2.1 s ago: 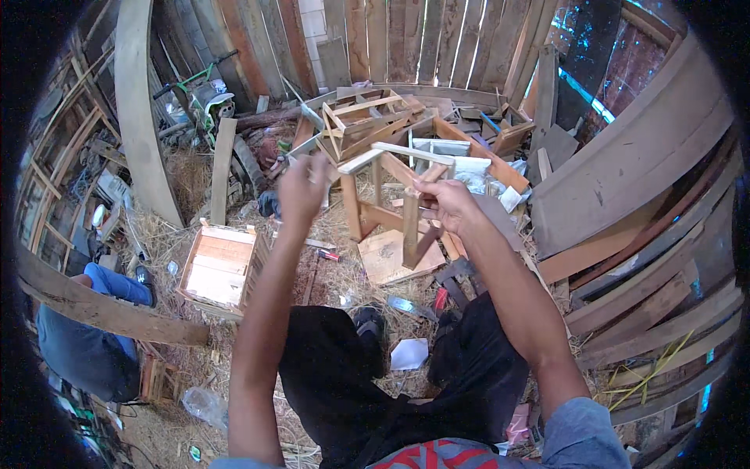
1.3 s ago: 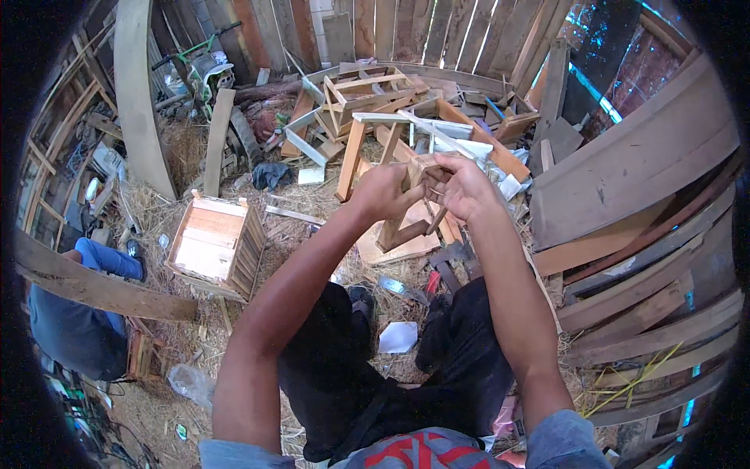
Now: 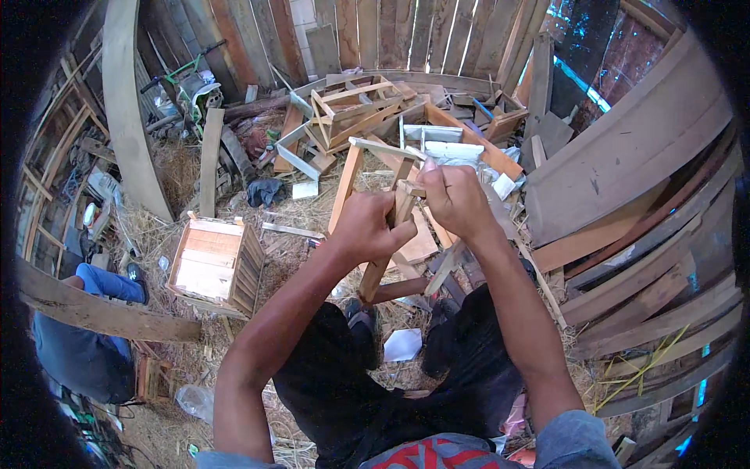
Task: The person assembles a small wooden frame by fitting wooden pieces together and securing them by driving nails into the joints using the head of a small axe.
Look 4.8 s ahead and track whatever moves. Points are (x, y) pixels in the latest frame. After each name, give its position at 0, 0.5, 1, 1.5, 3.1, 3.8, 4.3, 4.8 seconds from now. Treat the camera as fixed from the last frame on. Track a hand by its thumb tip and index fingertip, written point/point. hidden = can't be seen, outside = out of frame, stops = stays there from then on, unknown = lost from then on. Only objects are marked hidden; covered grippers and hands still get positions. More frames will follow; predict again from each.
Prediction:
small wooden frame: (393, 217) (396, 189) (399, 202) (387, 218) (393, 198) (391, 204) (401, 202) (401, 202)
left hand: (402, 221)/(390, 218) (414, 227)/(398, 213) (375, 208)/(371, 201) (371, 210)/(364, 204) (408, 237)/(396, 230) (400, 214)/(404, 221) (420, 207)/(417, 217) (420, 207)/(418, 217)
right hand: (426, 160)/(426, 185) (438, 141)/(439, 162) (395, 160)/(401, 174) (399, 177)/(385, 162) (410, 217)/(400, 209) (403, 239)/(408, 227) (418, 226)/(419, 225) (415, 232)/(420, 222)

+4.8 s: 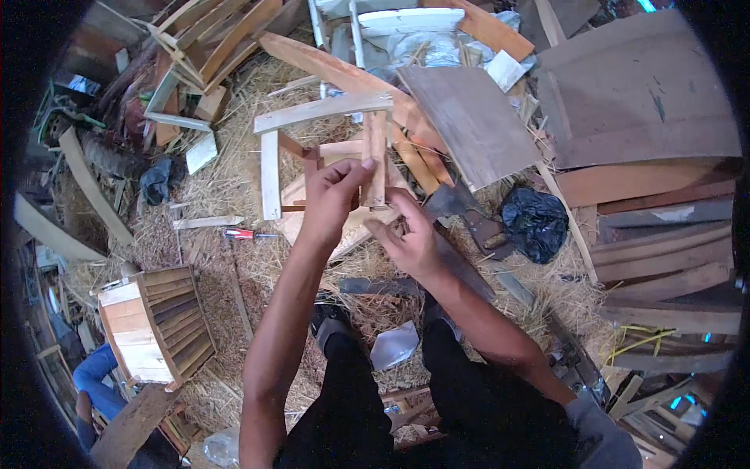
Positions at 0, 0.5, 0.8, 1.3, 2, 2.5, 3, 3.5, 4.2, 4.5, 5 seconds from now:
small metal nail: hidden hidden hidden hidden hidden hidden hidden (380, 260) (382, 175) stops
left hand: (368, 157)/(370, 180) (378, 169)/(375, 188) (378, 172)/(370, 197) (380, 174)/(376, 195) (373, 172)/(379, 185) (376, 217)/(368, 194) (340, 235)/(345, 222) (362, 251)/(376, 238) (383, 203)/(379, 192) stops
right hand: (370, 216)/(375, 189) (379, 212)/(383, 195) (379, 213)/(380, 197) (383, 212)/(381, 196) (391, 202)/(388, 196) (387, 207)/(380, 196) (420, 214)/(413, 205) (385, 266)/(384, 252) (380, 172)/(379, 172) stops

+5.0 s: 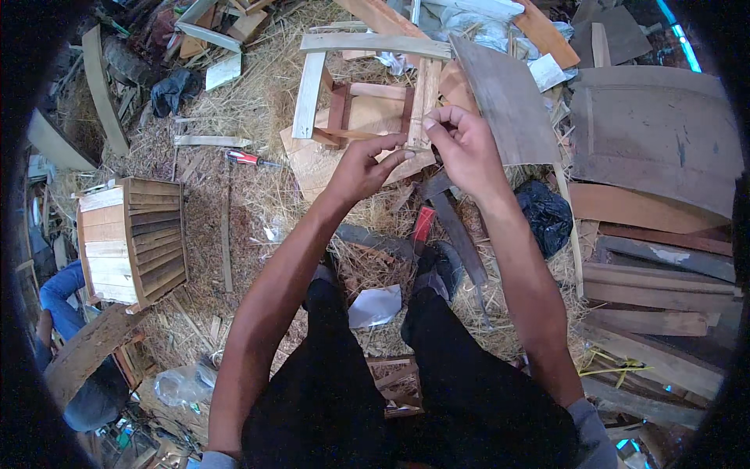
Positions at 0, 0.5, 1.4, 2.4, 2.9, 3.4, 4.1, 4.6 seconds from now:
left hand: (406, 152)/(406, 137) (409, 152)/(411, 137) (422, 147)/(431, 128) (427, 149)/(436, 126) (423, 145)/(430, 121) stops
right hand: (423, 117)/(421, 119) (424, 127)/(421, 129) (433, 126)/(431, 125) (441, 126)/(440, 124) (433, 130)/(432, 126) stops

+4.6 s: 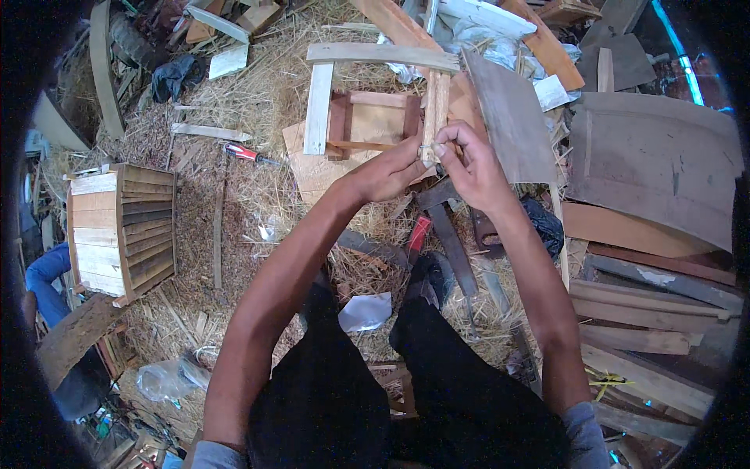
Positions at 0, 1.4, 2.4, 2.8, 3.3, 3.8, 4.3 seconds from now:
small metal nail: (435, 148) (449, 164) (457, 160) (436, 155) (435, 155) (433, 154) (427, 156)
left hand: (431, 159)/(439, 132) (438, 178)/(440, 141) (430, 177)/(434, 138) (434, 178)/(437, 136) (435, 177)/(440, 137) (423, 165)/(441, 140) (424, 166)/(428, 145)
right hand: (439, 145)/(438, 139) (462, 161)/(451, 154) (466, 162)/(466, 143) (447, 156)/(447, 146) (447, 157)/(446, 146) (443, 163)/(441, 153) (437, 163)/(436, 155)

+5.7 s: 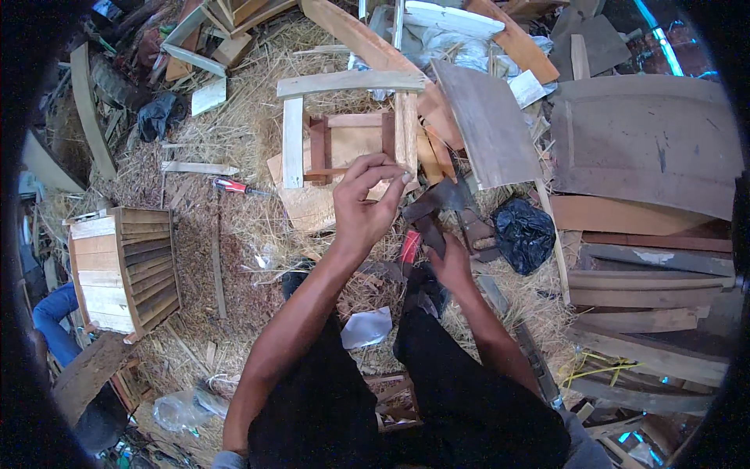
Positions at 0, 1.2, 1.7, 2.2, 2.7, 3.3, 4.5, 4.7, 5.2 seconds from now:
small axe: (429, 218) (453, 186) (451, 188) (451, 184) (454, 182) (452, 186) (457, 179) (444, 181) (461, 173)
right hand: (428, 245)/(443, 230) (472, 219)/(472, 178) (469, 223)/(467, 178) (470, 220)/(467, 181) (469, 220)/(469, 180) (465, 222)/(464, 184) (473, 223)/(470, 171) (471, 221)/(466, 186) (474, 218)/(473, 184)

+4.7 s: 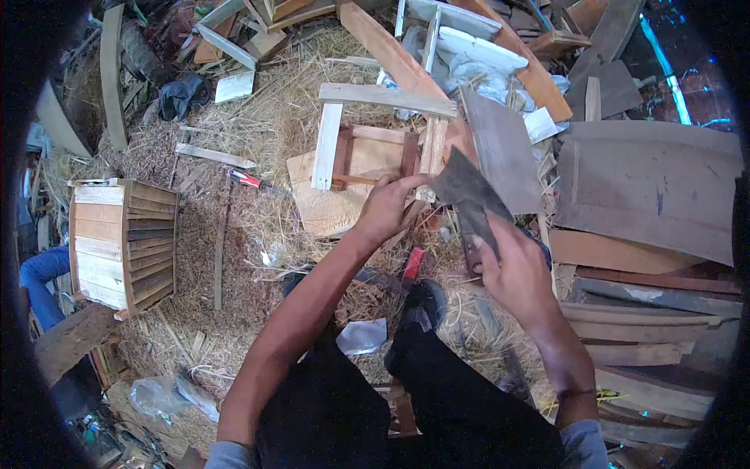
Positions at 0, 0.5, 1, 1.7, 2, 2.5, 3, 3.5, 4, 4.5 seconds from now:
small wooden frame: (382, 141) (382, 137) (381, 137) (364, 155) (353, 193) stops
small axe: (471, 202) (493, 196) (504, 207) (499, 210) (490, 192) (469, 196) (451, 194) (465, 193) (471, 200) (447, 185)
left hand: (421, 199)/(427, 175) (418, 198)/(428, 175) (417, 200)/(429, 168) (398, 170)/(417, 154) (403, 188)/(382, 151) stops
right hand: (486, 242)/(486, 209) (493, 239)/(495, 208) (491, 244)/(502, 211) (472, 248)/(492, 221) (469, 241)/(494, 200) (462, 242)/(472, 210) (456, 236)/(461, 194) (461, 239)/(472, 188) (457, 232)/(473, 186) (450, 236)/(458, 207)

